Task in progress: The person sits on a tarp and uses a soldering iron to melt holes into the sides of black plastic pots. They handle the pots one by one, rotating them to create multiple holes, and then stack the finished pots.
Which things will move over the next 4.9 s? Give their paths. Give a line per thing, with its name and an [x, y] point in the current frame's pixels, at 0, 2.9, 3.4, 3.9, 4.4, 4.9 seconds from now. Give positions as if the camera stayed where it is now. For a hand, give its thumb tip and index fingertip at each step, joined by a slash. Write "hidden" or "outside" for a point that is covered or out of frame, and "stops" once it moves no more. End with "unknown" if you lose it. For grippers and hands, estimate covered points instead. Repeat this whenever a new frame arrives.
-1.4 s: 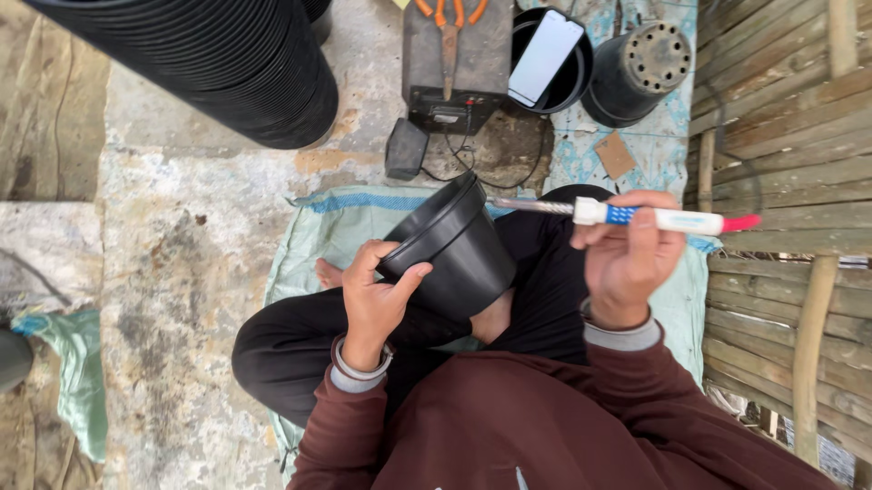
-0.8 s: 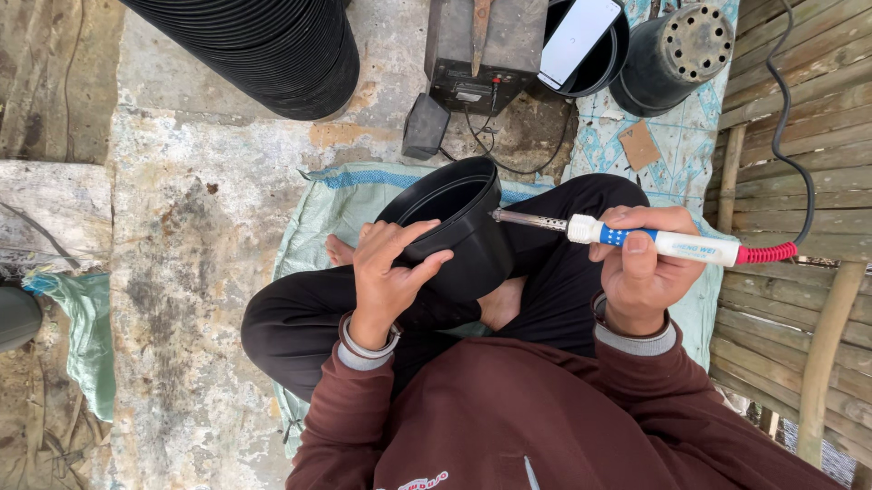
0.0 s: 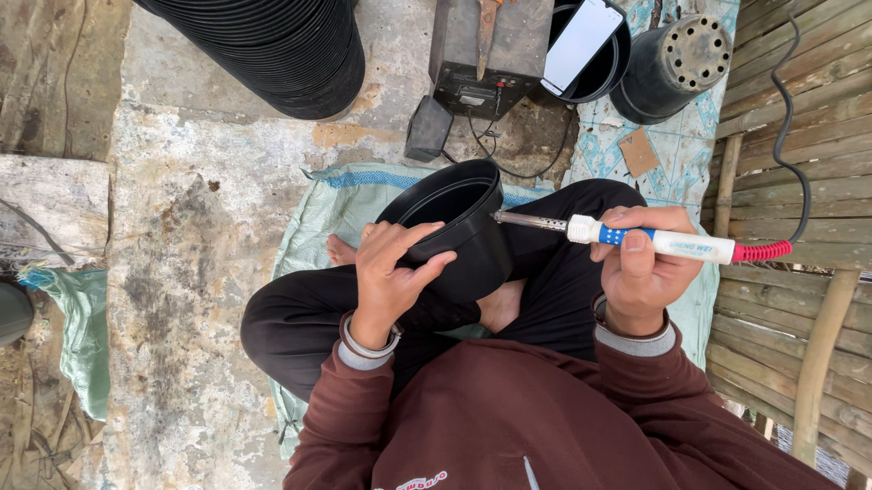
glossy black plastic pot: [448, 233] [345, 186] [347, 188] [352, 185] [351, 190] [383, 201]
dusty gray-black plastic pot: [670, 68] [670, 68] [670, 68] [670, 68] [683, 54] [783, 101]
left hand: [456, 255]/[438, 226] [384, 230]/[364, 233] [385, 230]/[365, 233] [386, 227]/[365, 230] [381, 226]/[357, 228] [421, 248]/[406, 239]

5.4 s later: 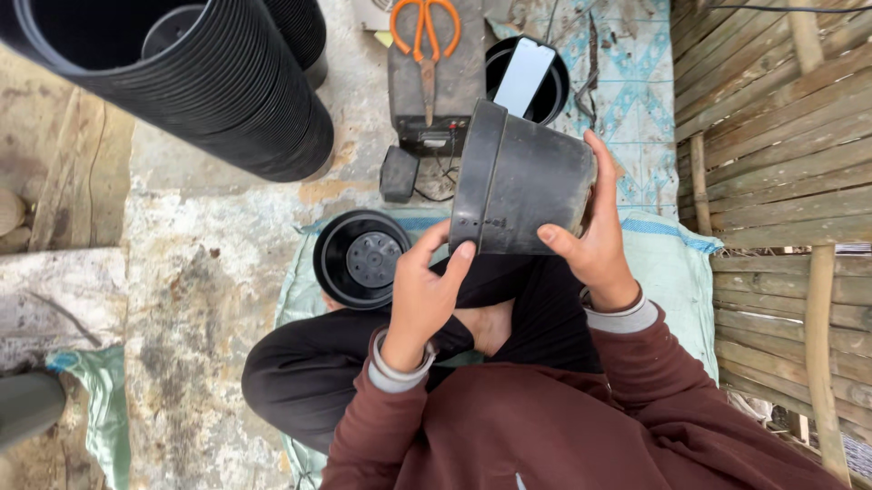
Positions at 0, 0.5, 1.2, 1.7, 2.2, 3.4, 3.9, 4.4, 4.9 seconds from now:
dusty gray-black plastic pot: [522, 184] [492, 221] [490, 242] [470, 260] [442, 263] [449, 266] [456, 256] [475, 257] [343, 244]
left hand: [469, 246]/[465, 223] [470, 268]/[468, 255] [472, 282]/[472, 268] [464, 296]/[464, 284] [448, 289]/[449, 288] [427, 286]/[442, 293] [407, 286]/[436, 282] [470, 296]/[464, 291] [398, 296]/[387, 289]
right hand: [541, 231]/[591, 133] [501, 276]/[557, 185] [504, 285]/[546, 204] [490, 299]/[535, 223] [484, 298]/[533, 230] [481, 297]/[530, 226] [488, 288]/[528, 220] [503, 301]/[534, 229] [500, 283]/[491, 246]

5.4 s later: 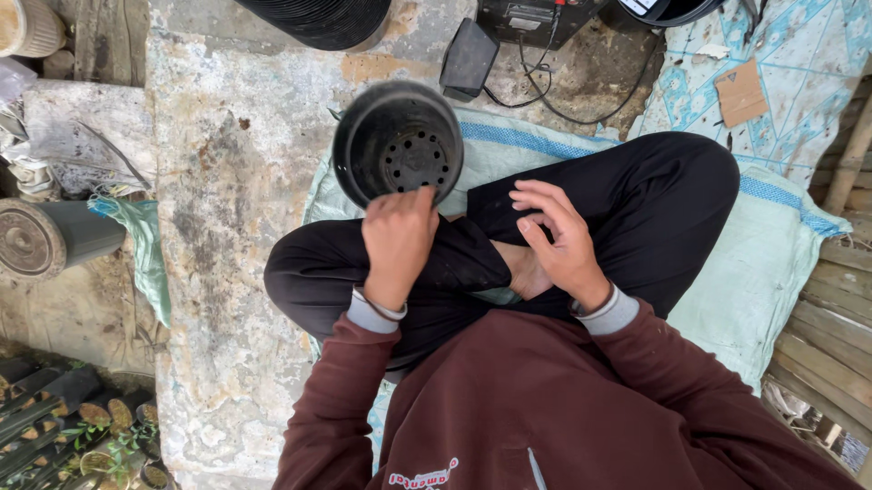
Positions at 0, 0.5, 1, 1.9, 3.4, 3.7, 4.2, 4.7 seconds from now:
glossy black plastic pot: [471, 193] [544, 227] [524, 177] [550, 203] [536, 223] [574, 210] [593, 222] [549, 240]
dusty gray-black plastic pot: [398, 147] [470, 185] [439, 169] [454, 189] [465, 188] [396, 156] [504, 183] [461, 201]
left hand: [441, 210]/[433, 192] [498, 289]/[488, 224] [431, 213]/[433, 228] [423, 264]/[464, 202] [443, 208]/[437, 232] [309, 187]/[334, 222] [442, 288]/[471, 265] [338, 317]/[409, 152]
right hand: [520, 224]/[513, 196] [638, 211]/[578, 175] [593, 223]/[579, 133] [570, 260]/[605, 153] [533, 293]/[596, 215] [580, 288]/[665, 200] [596, 290]/[671, 179] [545, 311]/[619, 214]

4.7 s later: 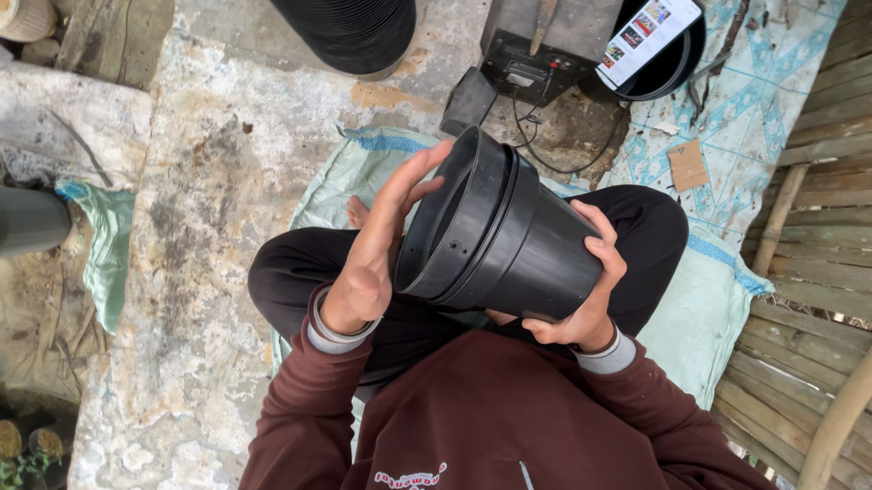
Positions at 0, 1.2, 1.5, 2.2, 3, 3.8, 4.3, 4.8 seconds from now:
glossy black plastic pot: [534, 248] [552, 233] [562, 223] [542, 200] [727, 245] stops
dusty gray-black plastic pot: [456, 214] [493, 189] [454, 159] [397, 148] [600, 153] [658, 126] [636, 153] [738, 72]
left hand: [354, 281]/[425, 157] [462, 228]/[482, 221] [390, 196]/[409, 206] [370, 184]/[362, 170] [544, 243]/[571, 227] [606, 230]/[617, 226] [594, 246]/[603, 244] [672, 195]/[691, 188]
right hand: [521, 321]/[591, 236] [530, 297]/[608, 224] [554, 296]/[633, 226] [535, 268]/[604, 193] [709, 258]/[777, 212] unknown

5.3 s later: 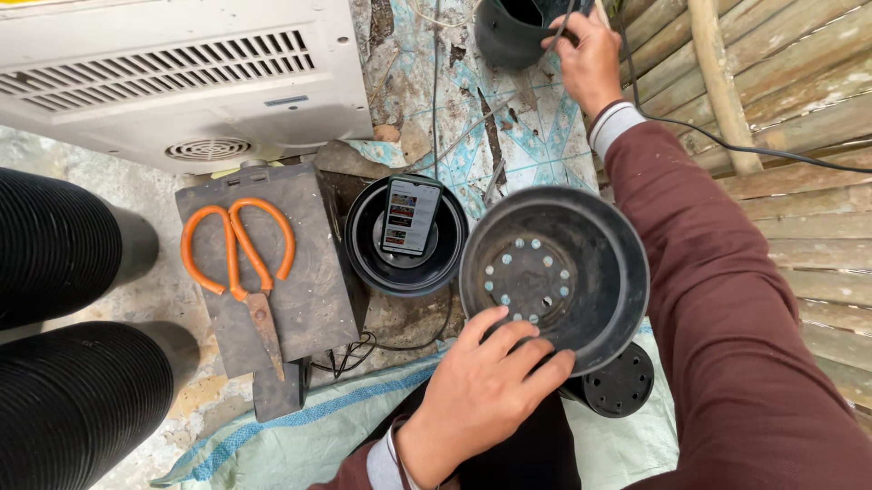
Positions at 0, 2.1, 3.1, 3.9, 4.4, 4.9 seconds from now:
glossy black plastic pot: [613, 377] [613, 377] [613, 377] outside outside outside
dusty gray-black plastic pot: [553, 279] [451, 5] [432, 52] stops
worn dark plastic pot: [525, 30] [540, 19] [563, 282] outside outside outside
smartphone with dark screen: hidden [431, 2] [419, 27] [419, 27] [419, 27] hidden
left hand: [543, 373]/[565, 353] [451, 73]/[456, 80] [540, 378]/[529, 352] outside outside outside
right hand: [556, 37]/[556, 28] [577, 2]/outside [636, 357]/[641, 340] outside outside outside

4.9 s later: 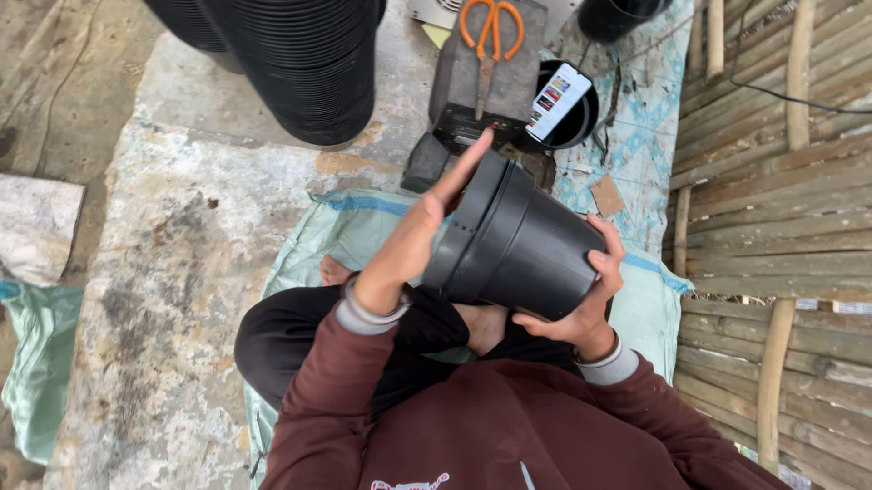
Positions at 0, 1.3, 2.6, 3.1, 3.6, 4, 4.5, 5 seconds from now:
glossy black plastic pot: [534, 249] [388, 231] [380, 220] stops
worn dark plastic pot: [461, 225] [344, 208] [342, 191] stops
left hand: [447, 208]/[484, 139] [383, 246]/[353, 213] [371, 230]/[340, 189] [371, 229]/[342, 189] [373, 229]/[345, 188] [376, 227]/[348, 186] stops
right hand: [514, 314]/[596, 250] [555, 185]/[556, 178] [572, 155]/[593, 145] [586, 143]/[594, 127] [581, 144]/[597, 124] [579, 102]/[598, 74] [561, 84]/[583, 66] [579, 96]/[604, 70]

